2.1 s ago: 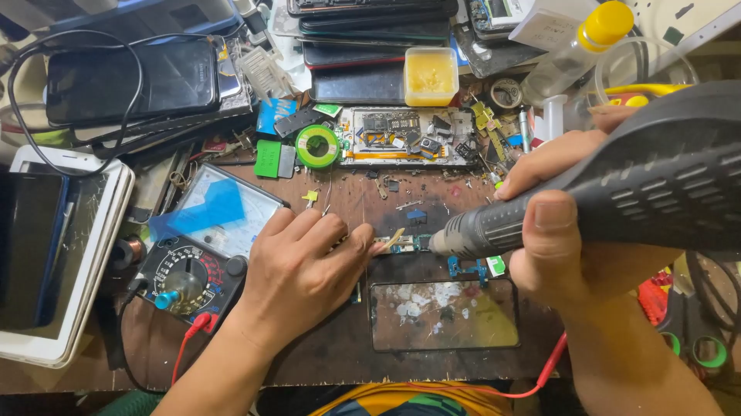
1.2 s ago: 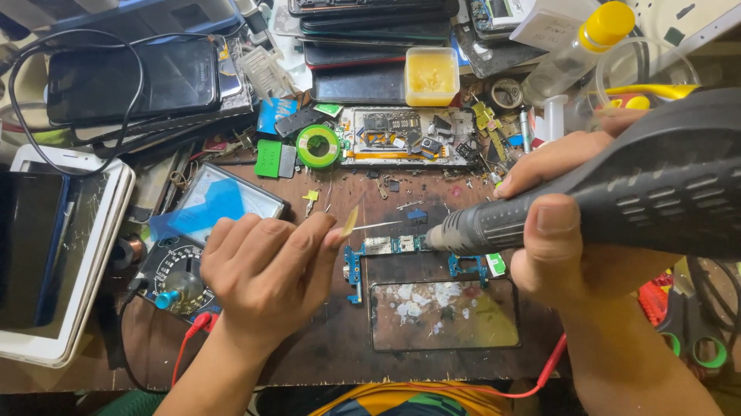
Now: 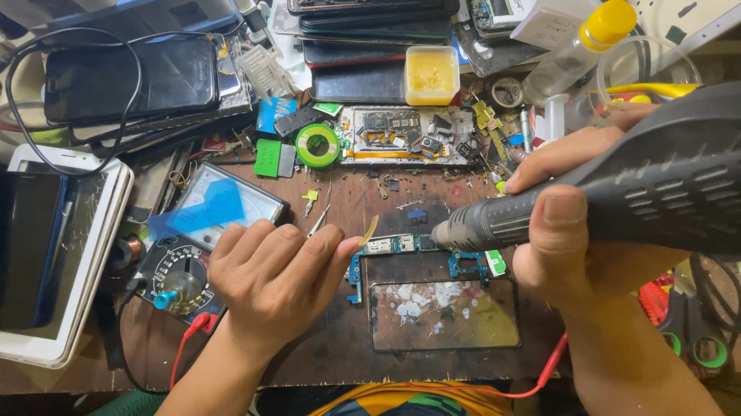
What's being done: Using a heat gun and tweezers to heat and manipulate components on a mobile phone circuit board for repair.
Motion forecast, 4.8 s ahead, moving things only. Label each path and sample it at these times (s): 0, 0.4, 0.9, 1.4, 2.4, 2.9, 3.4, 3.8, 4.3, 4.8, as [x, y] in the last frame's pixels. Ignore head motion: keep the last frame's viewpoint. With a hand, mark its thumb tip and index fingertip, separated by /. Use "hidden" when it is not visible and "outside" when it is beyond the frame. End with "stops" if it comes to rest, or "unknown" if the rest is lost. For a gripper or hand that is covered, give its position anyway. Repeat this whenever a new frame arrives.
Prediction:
metal tweezers: [317, 223] [367, 227] [369, 230] [371, 234] [367, 222] [371, 227] stops
left hand: [357, 240]/[330, 246] [365, 222]/[337, 235] [361, 222]/[341, 235] [363, 219]/[359, 230] [355, 216]/[359, 210] [358, 220]/[359, 221] [356, 221]/[359, 226] [353, 218]/[360, 230] [371, 225]/[359, 232] [366, 224]/[359, 228]
right hand: [554, 176]/[529, 209] [547, 189]/[525, 211] [545, 186]/[522, 214] [544, 186]/[528, 207] [562, 179]/[523, 199] [538, 192]/[527, 211] [549, 187]/[527, 209] [548, 193]/[540, 205] [558, 181]/[534, 204] [552, 187]/[523, 210]

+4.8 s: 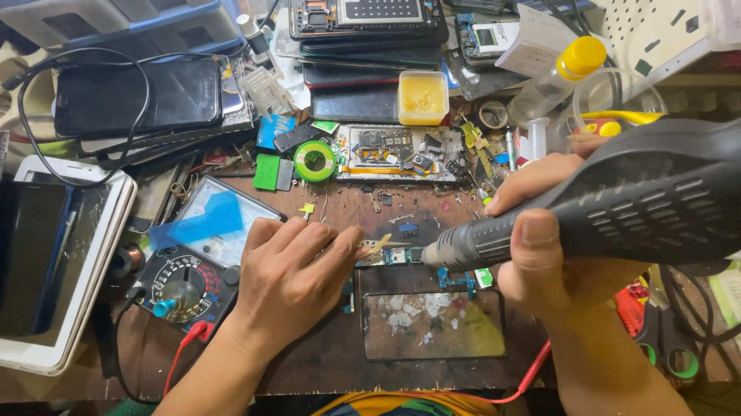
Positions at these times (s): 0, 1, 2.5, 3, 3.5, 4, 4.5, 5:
black heat gun: [595, 208] [602, 206] [606, 206] [605, 208] [604, 202] [607, 200] [605, 200] [610, 204]
left hand: [360, 237]/[353, 241] [365, 243]/[353, 241] [367, 245]/[355, 243] [367, 248]/[364, 238] [372, 248]/[362, 245] stops
right hand: [527, 206]/[505, 226] [533, 204]/[538, 198] [541, 201]/[511, 215] [541, 200]/[513, 216] [549, 196]/[543, 188] [557, 193]/[527, 215] [545, 194]/[516, 220] [554, 197]/[515, 212]

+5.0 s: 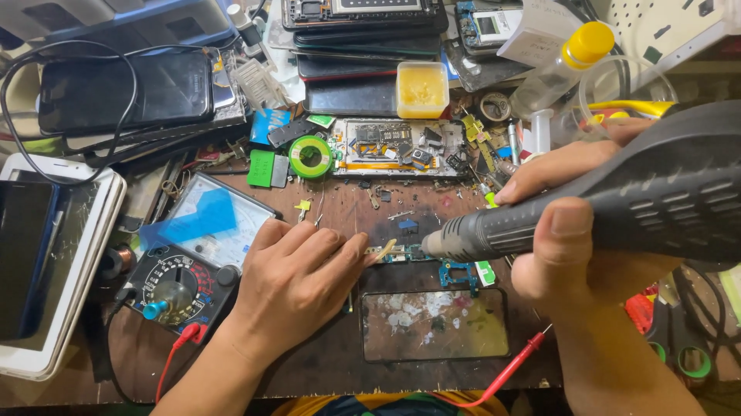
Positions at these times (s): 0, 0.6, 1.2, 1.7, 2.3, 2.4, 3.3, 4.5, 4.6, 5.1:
black heat gun: [619, 199] [616, 198] [615, 197] [604, 200] [609, 203] [608, 199] [607, 201] [608, 205] [605, 206] [614, 198]
right hand: [560, 193]/[518, 209] [555, 191]/[524, 211] [556, 193]/[520, 213] [536, 201]/[513, 225] [545, 202]/[570, 162] [545, 196]/[532, 204] [542, 201]/[524, 227] [545, 200]/[511, 217] [537, 205]/[514, 229] [552, 192]/[520, 209]

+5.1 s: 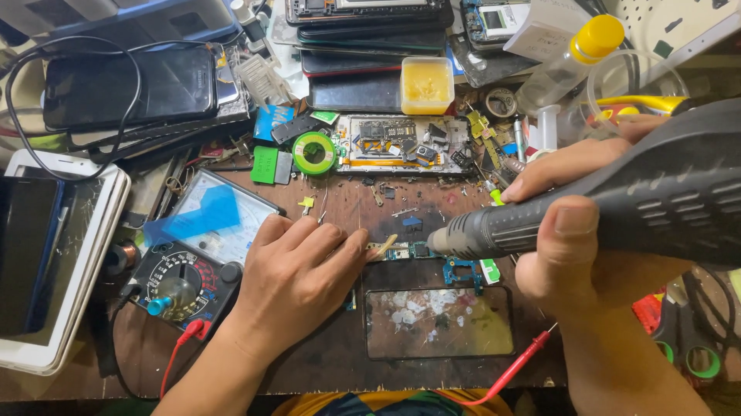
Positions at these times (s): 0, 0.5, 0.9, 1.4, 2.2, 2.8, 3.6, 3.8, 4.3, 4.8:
right hand: [559, 189]/[526, 207] [547, 194]/[524, 222] [555, 189]/[525, 212] [559, 194]/[520, 215] [561, 191]/[529, 219] [555, 193]/[522, 210] [555, 193]/[514, 205] [552, 196]/[516, 208] [541, 200]/[512, 219] [546, 201]/[526, 220]

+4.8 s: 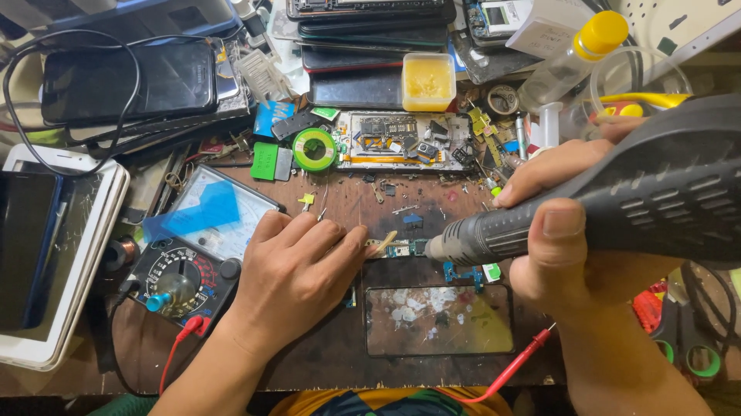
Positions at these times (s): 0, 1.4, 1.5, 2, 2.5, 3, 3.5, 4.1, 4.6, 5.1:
right hand: [550, 197]/[528, 217] [556, 199]/[539, 208] [569, 184]/[530, 209] [548, 199]/[531, 222] [561, 191]/[532, 210] [569, 190]/[535, 213] [550, 201]/[525, 222] [544, 201]/[527, 220] [572, 184]/[533, 219] [559, 188]/[523, 211]

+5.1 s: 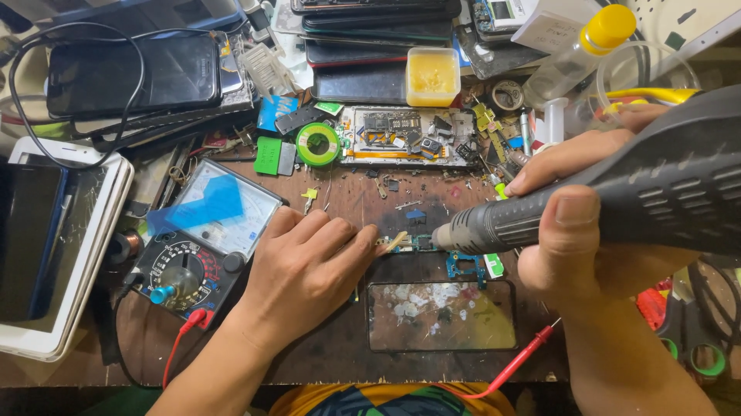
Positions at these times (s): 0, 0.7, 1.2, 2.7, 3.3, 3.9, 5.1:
right hand: [565, 181]/[527, 206] [562, 187]/[533, 210] [564, 182]/[528, 211] [560, 179]/[579, 158] [558, 182]/[525, 210] [559, 178]/[536, 210] [559, 180]/[525, 204]

